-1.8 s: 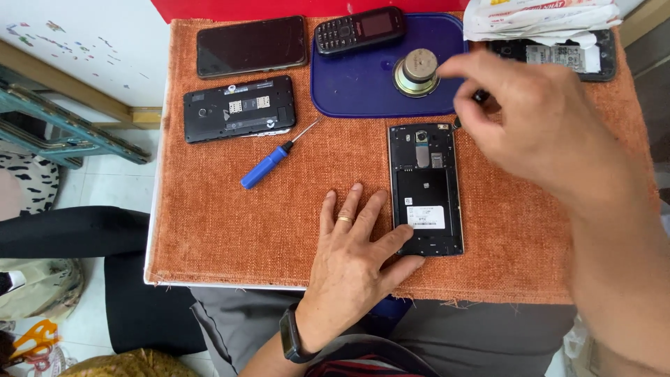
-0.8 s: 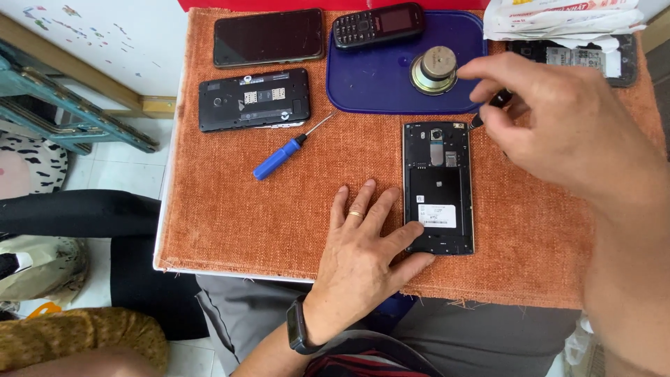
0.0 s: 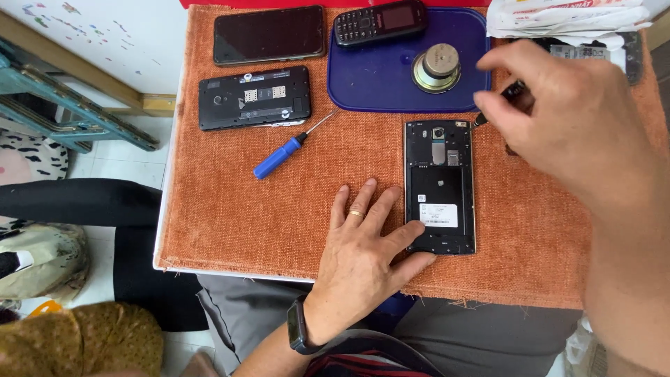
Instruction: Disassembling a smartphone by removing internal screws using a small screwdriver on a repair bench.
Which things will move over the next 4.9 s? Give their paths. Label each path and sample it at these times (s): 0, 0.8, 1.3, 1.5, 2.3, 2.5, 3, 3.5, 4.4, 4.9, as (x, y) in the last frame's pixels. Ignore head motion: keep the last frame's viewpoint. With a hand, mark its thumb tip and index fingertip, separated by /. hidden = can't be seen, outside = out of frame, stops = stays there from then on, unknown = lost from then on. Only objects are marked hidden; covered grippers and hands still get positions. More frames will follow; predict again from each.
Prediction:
small black screwdriver: (510, 93) (502, 100) (504, 94) (505, 94) (501, 99) (506, 90) (496, 101) (506, 91) (503, 93) (496, 99)
right hand: (484, 97)/(483, 63) (491, 99)/(469, 66) (484, 90)/(473, 60) (488, 88)/(473, 60) (495, 91)/(468, 62) (482, 86)/(473, 55) (489, 100)/(464, 66) (484, 87)/(476, 58) (476, 95)/(476, 59) (486, 96)/(469, 63)

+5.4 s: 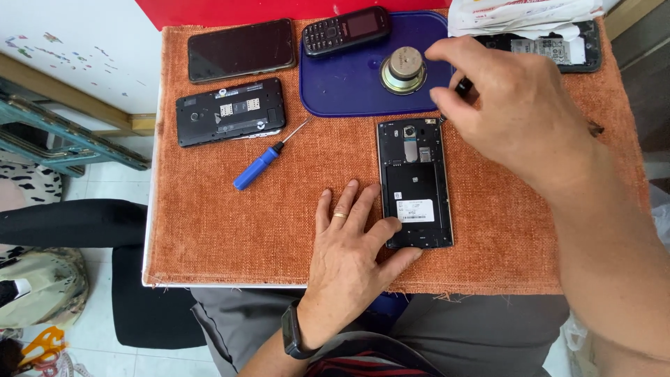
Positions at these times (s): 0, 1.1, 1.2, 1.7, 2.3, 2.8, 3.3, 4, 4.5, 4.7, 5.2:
right hand: (439, 90)/(426, 56) (448, 100)/(426, 62) (443, 90)/(430, 59) (445, 97)/(422, 57) (458, 93)/(426, 60) (441, 89)/(431, 57) (448, 100)/(420, 60) (446, 93)/(429, 63) (428, 116)/(451, 55) (459, 88)/(441, 62) (444, 86)/(437, 60)

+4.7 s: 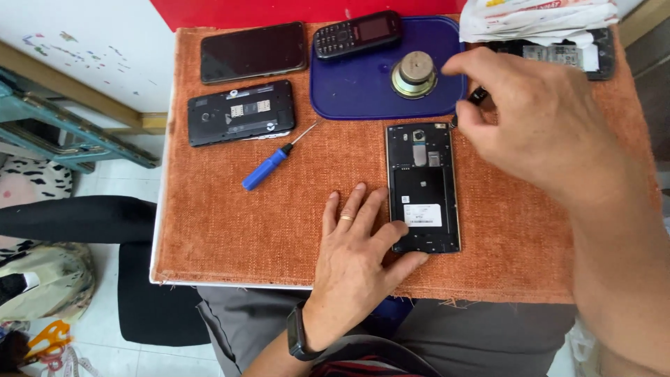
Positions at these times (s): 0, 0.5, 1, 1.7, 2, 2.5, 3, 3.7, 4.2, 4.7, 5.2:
right hand: (471, 93)/(453, 67) (456, 91)/(450, 65) (462, 107)/(435, 75) (458, 95)/(443, 74) (462, 94)/(442, 73) (466, 100)/(451, 67) (466, 95)/(451, 61) (462, 101)/(437, 64) (468, 105)/(437, 67) (459, 98)/(443, 60) (467, 104)/(438, 66)

